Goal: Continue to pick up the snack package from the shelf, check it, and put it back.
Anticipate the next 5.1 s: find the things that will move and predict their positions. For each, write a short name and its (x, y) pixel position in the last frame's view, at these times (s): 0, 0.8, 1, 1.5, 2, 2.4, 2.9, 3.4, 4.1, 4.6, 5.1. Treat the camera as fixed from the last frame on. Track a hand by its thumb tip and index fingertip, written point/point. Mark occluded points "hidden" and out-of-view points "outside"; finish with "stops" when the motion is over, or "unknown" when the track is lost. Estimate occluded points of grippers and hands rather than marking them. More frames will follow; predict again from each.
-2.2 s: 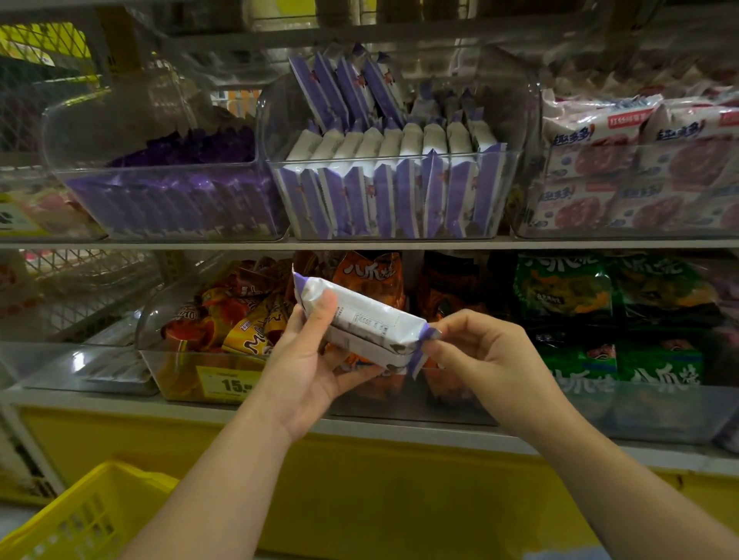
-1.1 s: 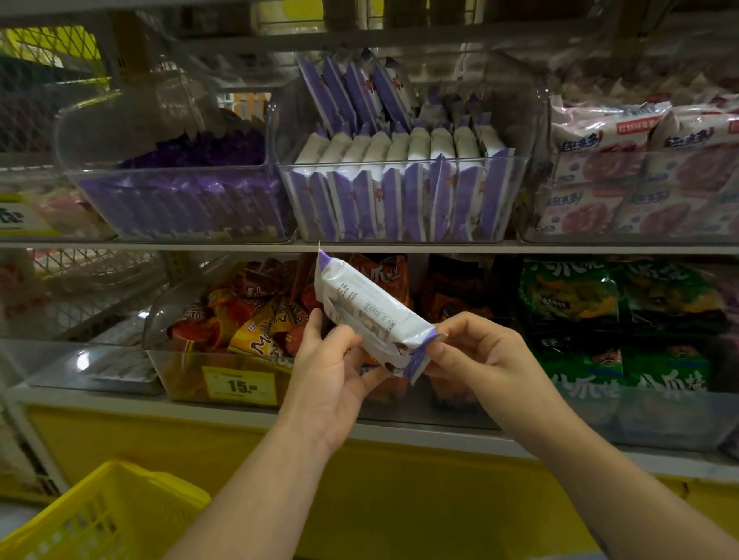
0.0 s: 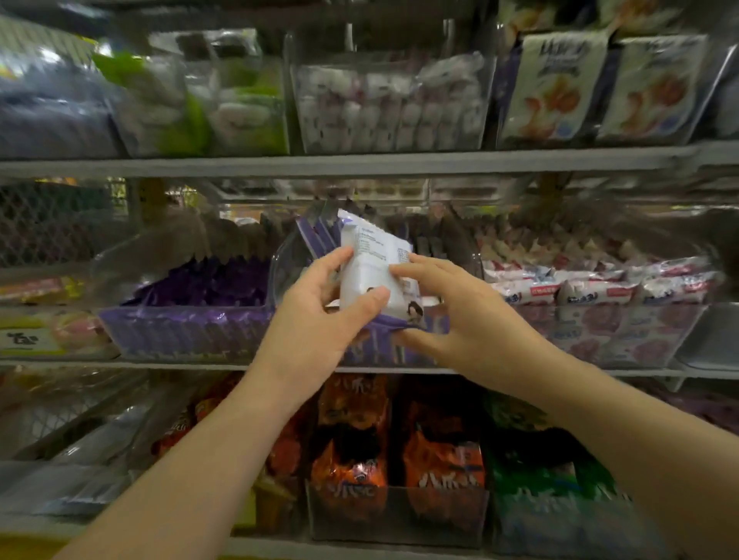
white and purple seaweed roll packet: (379, 277) (389, 216) (384, 211) (380, 214) (397, 216) (395, 212) (379, 235) (379, 252) (390, 243) stops
left hand: (380, 293)/(353, 243) (395, 214)/(397, 189) (391, 215)/(394, 191) (369, 240)/(383, 202) (366, 239)/(383, 217) (351, 216)/(394, 224) (365, 241)/(382, 231) (367, 231)/(374, 217) (398, 233)/(415, 223) (389, 234)/(401, 231) (388, 238)/(402, 234)
right hand: (387, 333)/(383, 257) (379, 224)/(373, 196) (376, 226)/(363, 208) (372, 237)/(362, 211) (389, 226)/(384, 221) (385, 219)/(382, 215) (373, 250)/(369, 233) (387, 255)/(381, 252) (409, 253)/(407, 261) (409, 261)/(404, 265) (434, 212)/(427, 207)

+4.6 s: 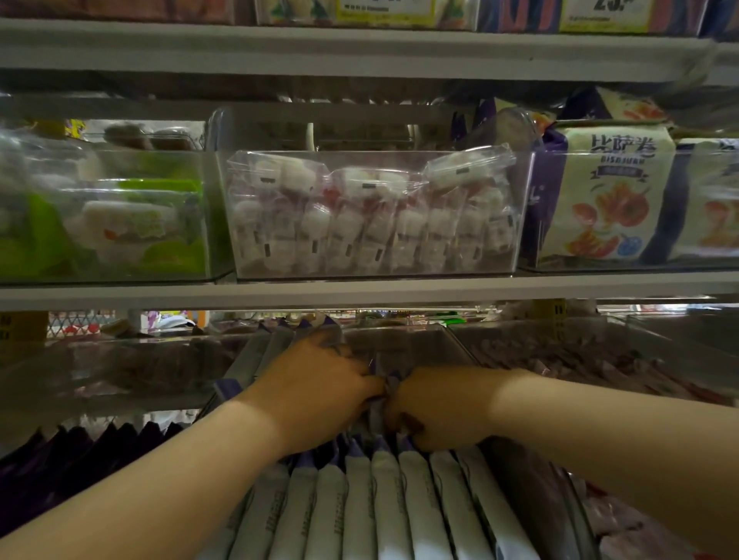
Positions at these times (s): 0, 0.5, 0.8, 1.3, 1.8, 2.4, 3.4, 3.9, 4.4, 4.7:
white and purple seaweed roll packet: hidden (433, 385) (477, 390) outside outside outside outside outside outside outside
left hand: (374, 387)/(391, 377) (375, 395)/(392, 382) (398, 367)/(381, 392) outside/(440, 508) outside outside outside outside outside outside
right hand: (409, 431)/(399, 432) (449, 359)/(436, 350) (526, 400)/(522, 390) outside/(529, 510) outside outside outside outside outside outside

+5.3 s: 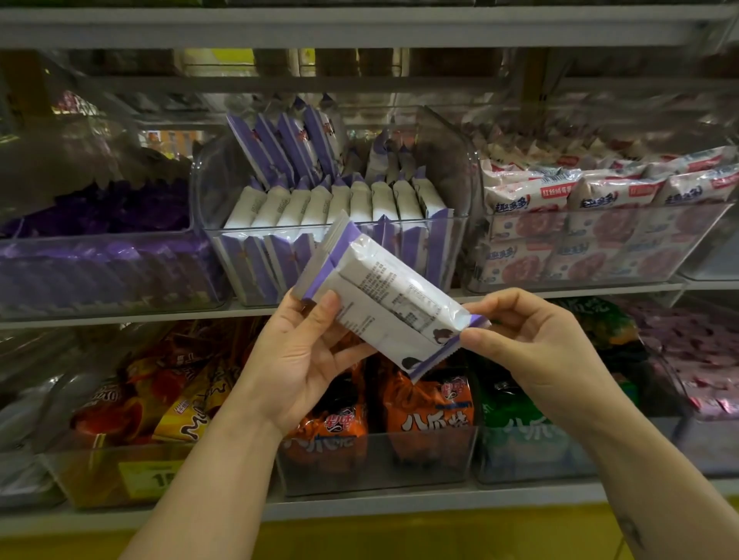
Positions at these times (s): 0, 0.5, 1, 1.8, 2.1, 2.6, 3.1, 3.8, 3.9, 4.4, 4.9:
white and purple seaweed roll packet: (390, 300) (403, 291) (419, 292) (411, 297) (421, 259) (417, 27) (402, 5) (354, 114) (350, 119) (347, 127) (360, 130)
left hand: (335, 300)/(342, 269) (362, 289)/(328, 254) (450, 341)/(356, 244) (389, 301)/(365, 267) (428, 324)/(364, 215) (447, 142)/(417, 76) (325, 113)/(358, 78) (317, 124)/(329, 120) (314, 121)/(325, 116) (314, 130)/(325, 104) (333, 174)/(350, 156)
right hand: (467, 343)/(467, 320) (478, 312)/(474, 310) (458, 316)/(450, 286) (457, 319)/(439, 296) (482, 277)/(467, 241) (405, 228)/(381, 89) (407, 118)/(401, 82) (359, 130)/(346, 112) (356, 134)/(342, 118) (362, 169)/(377, 171) (384, 149)/(382, 144)

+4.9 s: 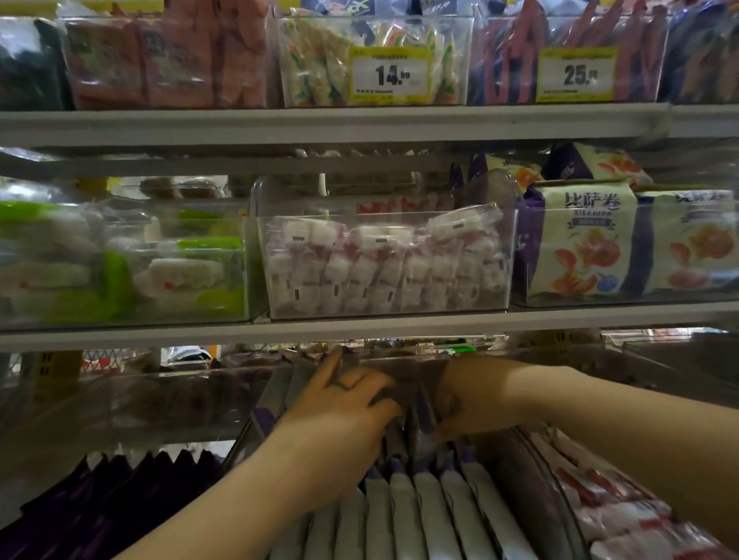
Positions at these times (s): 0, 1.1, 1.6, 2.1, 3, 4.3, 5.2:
white and purple seaweed roll packet: hidden hidden (437, 440) (476, 421) outside outside outside
left hand: (368, 466)/(387, 440) (383, 446)/(375, 447) (392, 434)/(382, 434) (400, 426)/(408, 415) outside outside outside
right hand: (426, 429)/(420, 414) (428, 474)/(437, 451) (435, 418)/(424, 423) (485, 373)/(470, 369) outside outside outside

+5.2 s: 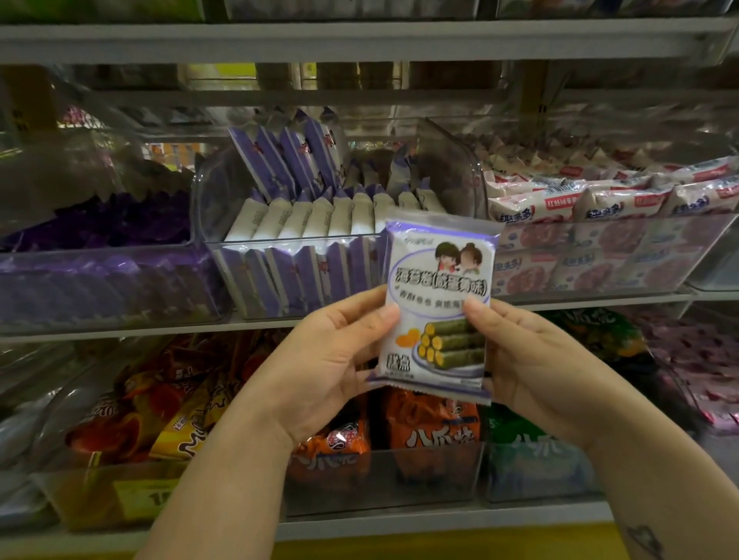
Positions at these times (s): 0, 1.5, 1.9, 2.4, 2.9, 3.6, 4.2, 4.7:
white and purple seaweed roll packet: (438, 306) (453, 268) (446, 291) (422, 314) (412, 312) (446, 301) (431, 337) (436, 368)
left hand: (394, 312)/(416, 293) (407, 312)/(405, 262) (403, 330)/(403, 284) (377, 326)/(369, 275) (379, 326)/(368, 265) (426, 339)/(405, 252) (402, 314)/(400, 300) (400, 310)/(400, 347)
right hand: (463, 304)/(420, 310) (528, 253)/(499, 232) (510, 270)/(481, 268) (479, 289)/(446, 268) (471, 327)/(456, 292) (457, 292)/(459, 248) (433, 315)/(423, 259) (431, 342)/(405, 289)

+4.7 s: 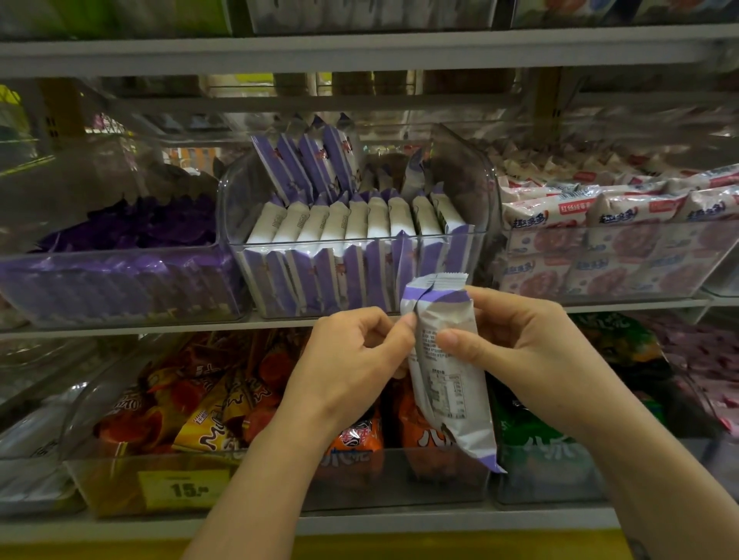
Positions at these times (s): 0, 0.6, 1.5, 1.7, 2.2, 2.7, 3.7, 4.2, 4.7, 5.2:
white and purple seaweed roll packet: (450, 367) (429, 165) (396, 162) (403, 169) (399, 167) (398, 165) (395, 182) (400, 184) stops
left hand: (415, 311)/(414, 347) (397, 173)/(383, 106) (406, 124)/(394, 127) (411, 135)/(402, 135) (394, 174)/(409, 138) (374, 177)/(381, 163) (347, 181)/(366, 188) (416, 172)/(425, 174) (403, 162)/(401, 162) (401, 155)/(404, 151)
right hand: (447, 341)/(421, 290) (468, 127)/(463, 113) (414, 175)/(412, 173) (416, 170)/(415, 172) (414, 170)/(404, 156) (387, 157)/(391, 144) (387, 164)/(393, 176) (440, 142)/(436, 159) (420, 193)/(423, 192) (421, 167)/(422, 173)

